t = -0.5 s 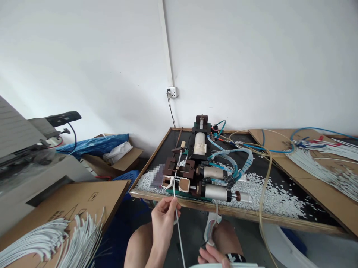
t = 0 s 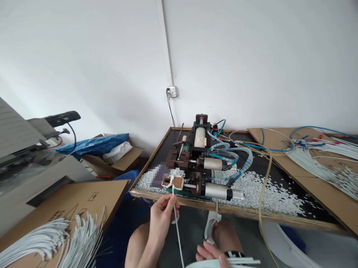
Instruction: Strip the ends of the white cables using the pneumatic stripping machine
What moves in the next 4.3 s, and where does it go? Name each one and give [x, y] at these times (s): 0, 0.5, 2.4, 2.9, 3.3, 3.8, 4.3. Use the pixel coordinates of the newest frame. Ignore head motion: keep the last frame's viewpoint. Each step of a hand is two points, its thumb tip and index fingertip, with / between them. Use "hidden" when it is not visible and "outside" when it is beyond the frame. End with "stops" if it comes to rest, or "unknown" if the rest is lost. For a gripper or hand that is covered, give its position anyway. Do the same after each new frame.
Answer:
bundle of white cables: hidden outside hidden hidden [227, 267] [229, 266] outside
single white cable: [176, 212] [195, 221] hidden hidden hidden hidden hidden
single white cable: hidden hidden [175, 215] [174, 214] [197, 228] [191, 211] [191, 211]
single white cable: hidden hidden hidden hidden hidden [202, 241] [181, 221]
left hand: [179, 196]/[177, 199] [191, 235]/[196, 224] [175, 196]/[176, 209] [174, 196]/[176, 209] [187, 239]/[189, 231] [198, 246]/[200, 253] [183, 211]/[183, 218]

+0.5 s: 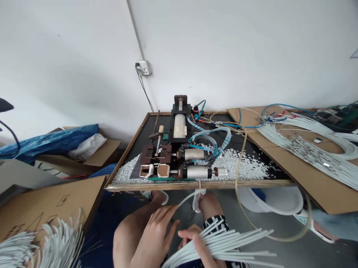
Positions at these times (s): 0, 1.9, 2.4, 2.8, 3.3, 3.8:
bundle of white cables: [207, 244] hidden hidden [208, 239] [210, 237] [207, 243]
single white cable: hidden [154, 208] [153, 208] [178, 214] [171, 199] [171, 199]
single white cable: hidden hidden hidden hidden [186, 223] [162, 211]
left hand: [175, 219]/[180, 208] [154, 188]/[158, 199] [154, 188]/[157, 200] [170, 225]/[173, 217] [181, 229]/[184, 234] [163, 201]/[165, 207]

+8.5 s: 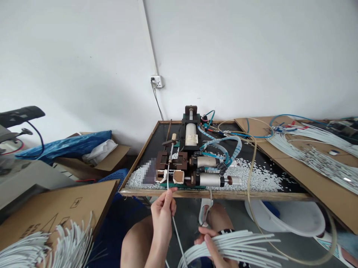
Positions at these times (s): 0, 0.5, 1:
single white cable: [171, 208] [170, 207] [184, 222]
left hand: [172, 188]/[176, 188] [171, 188]/[175, 189] [180, 230]/[185, 219]

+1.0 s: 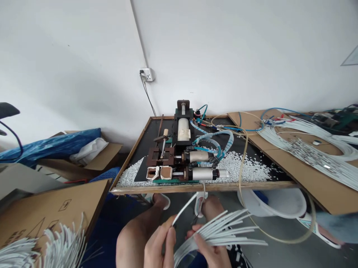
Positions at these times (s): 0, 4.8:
bundle of white cables: [207, 234] [212, 242]
left hand: [173, 226]/[178, 215] [165, 192]/[166, 189]

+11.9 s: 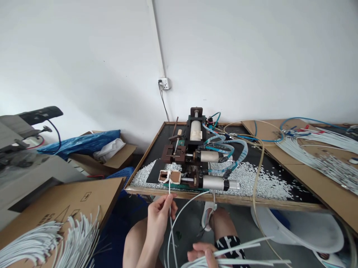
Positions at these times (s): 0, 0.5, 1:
single white cable: hidden [188, 221] [186, 230]

